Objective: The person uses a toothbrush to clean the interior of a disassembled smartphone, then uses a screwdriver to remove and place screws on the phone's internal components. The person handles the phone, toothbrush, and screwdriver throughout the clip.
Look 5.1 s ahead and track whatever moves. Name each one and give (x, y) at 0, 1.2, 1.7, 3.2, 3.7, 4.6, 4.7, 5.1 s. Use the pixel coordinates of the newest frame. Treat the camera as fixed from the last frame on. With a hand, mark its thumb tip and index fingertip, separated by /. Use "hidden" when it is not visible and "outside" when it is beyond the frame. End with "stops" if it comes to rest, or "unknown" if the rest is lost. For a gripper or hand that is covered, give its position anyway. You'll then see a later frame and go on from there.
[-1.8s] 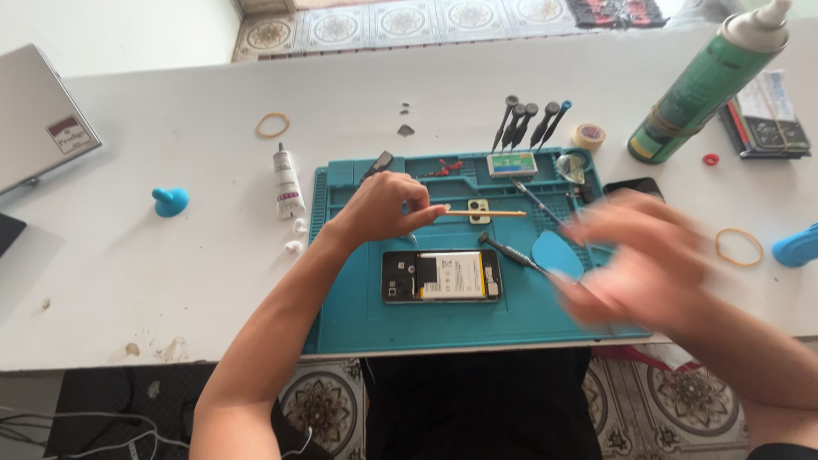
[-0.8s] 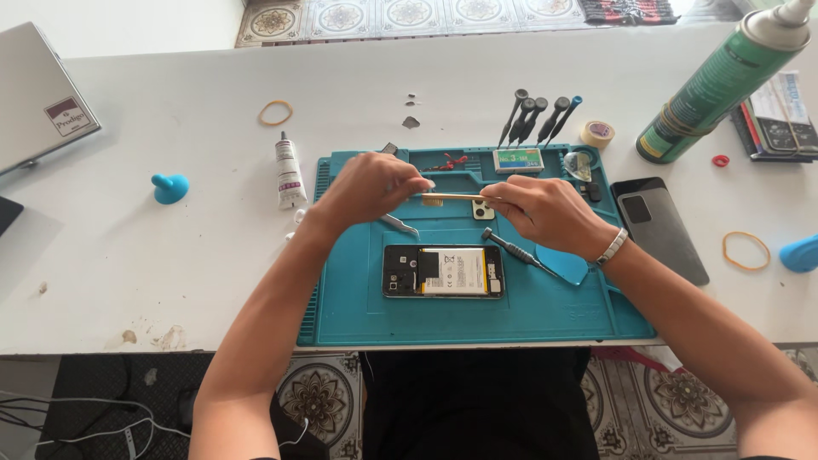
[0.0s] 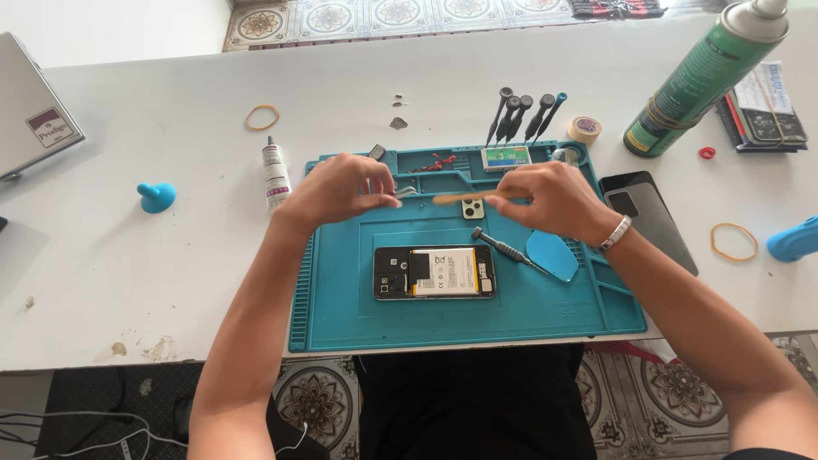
wooden toothbrush: (483, 195) (488, 176) (472, 190) (503, 159) (503, 159) (503, 159) (503, 159) (497, 169)
grey precision screwdriver: (507, 250) (507, 250) (507, 250) (512, 235) (514, 169) (659, 95) (700, 80) (547, 168)
metal tweezers: (399, 193) hidden (354, 170) stops
left hand: (397, 207)/(388, 194) (420, 212)/(419, 206) (379, 174)/(375, 168) (394, 188)/(394, 183) (408, 209)/(409, 201) (417, 225)/(393, 222) (414, 241)/(385, 223) (408, 312)/(399, 240)
right hand: (494, 203)/(504, 201) (498, 187)/(510, 181) (495, 204)/(491, 183) (491, 243)/(500, 239) (492, 213)/(493, 195) (478, 153)/(512, 131) (486, 146)/(522, 123) (512, 192)/(525, 179)

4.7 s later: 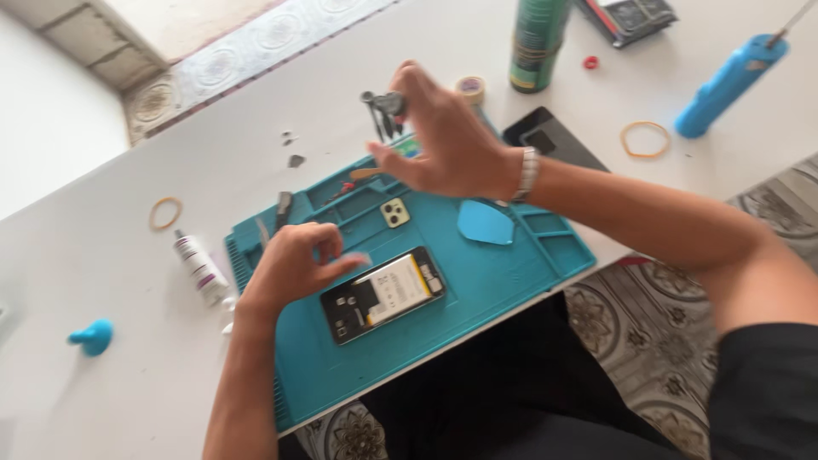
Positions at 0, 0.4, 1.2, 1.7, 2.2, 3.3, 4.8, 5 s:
wooden toothbrush: (371, 172) (403, 165) (395, 159) (393, 183) (394, 220) (408, 263) (410, 247) (399, 286)
opened smartphone with exposed battery: (382, 295) (388, 291) (366, 264) (372, 246) (352, 294) (350, 298) (342, 262) (346, 262)
grey precision screwdriver: (394, 107) (430, 166) (441, 146) (434, 166) (432, 193) (440, 223) (442, 206) (432, 253)
left hand: (363, 264)/(329, 259) (384, 335)/(349, 270) (358, 277)/(337, 245) (356, 223)/(347, 184) (342, 272)/(333, 234) (338, 226)/(327, 241) (333, 215)/(322, 221) (336, 216)/(324, 223)
right hand: (377, 153)/(400, 117) (436, 175)/(443, 157) (422, 149)/(432, 156) (413, 176)/(434, 175) (416, 206)/(450, 198) (430, 247)/(455, 230) (432, 233)/(455, 209) (422, 264)/(448, 243)

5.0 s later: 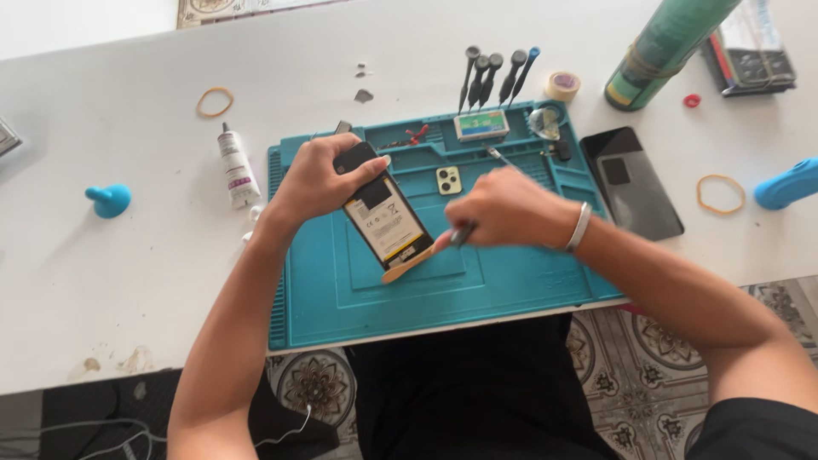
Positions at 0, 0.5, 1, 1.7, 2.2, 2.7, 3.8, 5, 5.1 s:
wooden toothbrush: (428, 253) (433, 240) (450, 222) (431, 238) (460, 192) (445, 227) (420, 253) (464, 142) (459, 149)
opened smartphone with exposed battery: (385, 212) (387, 208) (393, 207) (387, 208) (388, 201) (399, 192) (408, 223) (353, 175) (347, 171)
grey precision screwdriver: (461, 234) (466, 215) (490, 189) (470, 221) (490, 166) (475, 197) (463, 235) (509, 142) (506, 146)
left hand: (384, 164)/(367, 168) (392, 164)/(375, 164) (395, 163)/(375, 165) (392, 165)/(368, 164) (386, 174)/(392, 160) (408, 204)/(425, 171) (363, 150)/(451, 167) (271, 117)/(368, 89) (260, 112)/(360, 82)
right hand: (449, 241)/(481, 229) (465, 219)/(476, 214) (485, 200)/(498, 197) (453, 234)/(488, 217) (466, 175)/(501, 173) (454, 209)/(496, 190) (437, 242)/(471, 216) (469, 140)/(501, 153) (466, 146)/(498, 156)

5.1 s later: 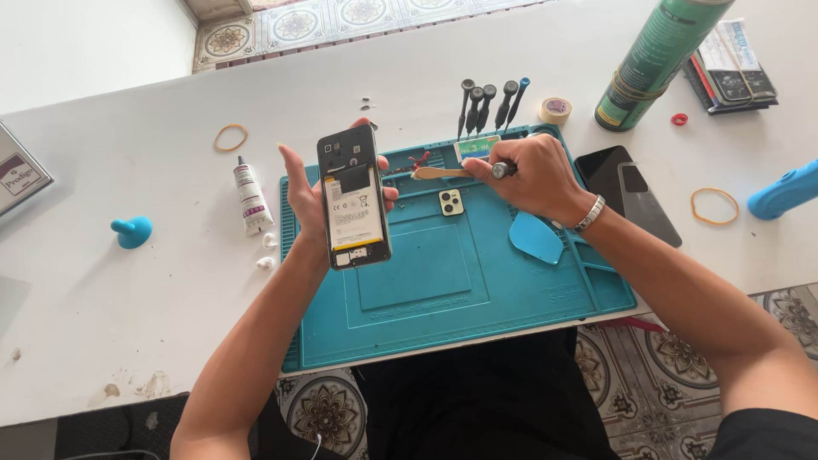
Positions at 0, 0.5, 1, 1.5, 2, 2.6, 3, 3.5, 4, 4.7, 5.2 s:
wooden toothbrush: (460, 172) (456, 177) (449, 168) (435, 218) (448, 168) (450, 165) (445, 180) (436, 187) (436, 196) (431, 213) (434, 216)
opened smartphone with exposed battery: (354, 197) (388, 225) (397, 230) stops
grey precision screwdriver: (505, 169) (499, 172) (493, 179) (467, 226) (487, 176) (484, 179) (491, 196) (479, 200) (476, 202) (472, 212) (478, 217)
left hand: (273, 146)/(365, 115) (361, 158)/(421, 157) (401, 195)/(426, 172) (404, 197)/(433, 173) (400, 187)/(426, 190) (374, 182)/(431, 163) (377, 183)/(434, 163) (367, 171)/(428, 159) stops
right hand: (467, 170)/(498, 178) (464, 174)/(499, 183) (464, 178)/(486, 188) (449, 225)/(471, 222) (469, 178)/(480, 180) (464, 180)/(483, 186) (461, 186)/(476, 192) (451, 200)/(479, 203) (449, 202)/(477, 209) (449, 219)/(473, 217) (451, 226)/(482, 222)

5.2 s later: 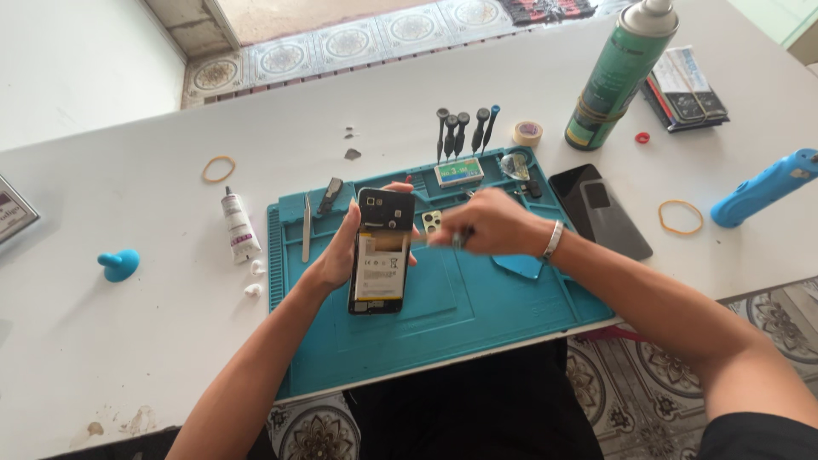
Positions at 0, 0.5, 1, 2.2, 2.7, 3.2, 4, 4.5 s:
wooden toothbrush: (419, 238) (420, 229) (438, 198) (444, 189) (420, 249) (415, 260) (442, 204) (448, 222)
grey precision screwdriver: (461, 236) (464, 229) (479, 202) (489, 194) (461, 243) (459, 255) (486, 202) (485, 217)
left hand: (352, 201)/(408, 187) (353, 201)/(406, 188) (359, 203)/(409, 185) (365, 206)/(407, 184) (368, 214)/(409, 186) (373, 213)/(407, 183) (364, 226)/(405, 186) (362, 226)/(407, 194)
right hand: (436, 247)/(465, 241) (438, 236)/(460, 236) (446, 210)/(464, 212) (455, 200)/(475, 200) (435, 254)/(459, 248) (435, 265)/(467, 255) (456, 215)/(483, 211) (459, 237)/(498, 226)

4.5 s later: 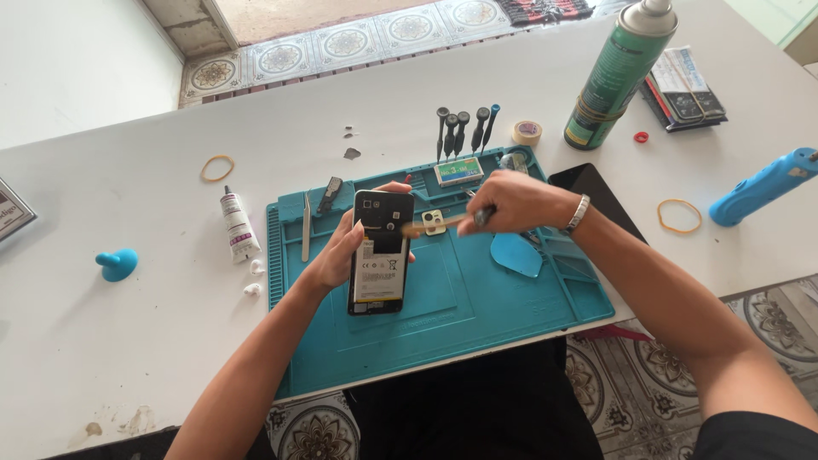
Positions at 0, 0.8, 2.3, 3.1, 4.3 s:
wooden toothbrush: (447, 221) (445, 233) (433, 277) (402, 303) (416, 224)
grey precision screwdriver: (484, 216) (481, 223) (469, 249) (441, 283) (451, 224)
left hand: (362, 225)/(406, 192) (370, 226)/(409, 193) (364, 219)/(402, 186) (383, 225)/(422, 238) (368, 217)/(412, 187)
right hand: (459, 236)/(497, 225) (457, 243)/(504, 229) (452, 281)/(493, 251) (424, 284)/(449, 271) (433, 226)/(456, 228)

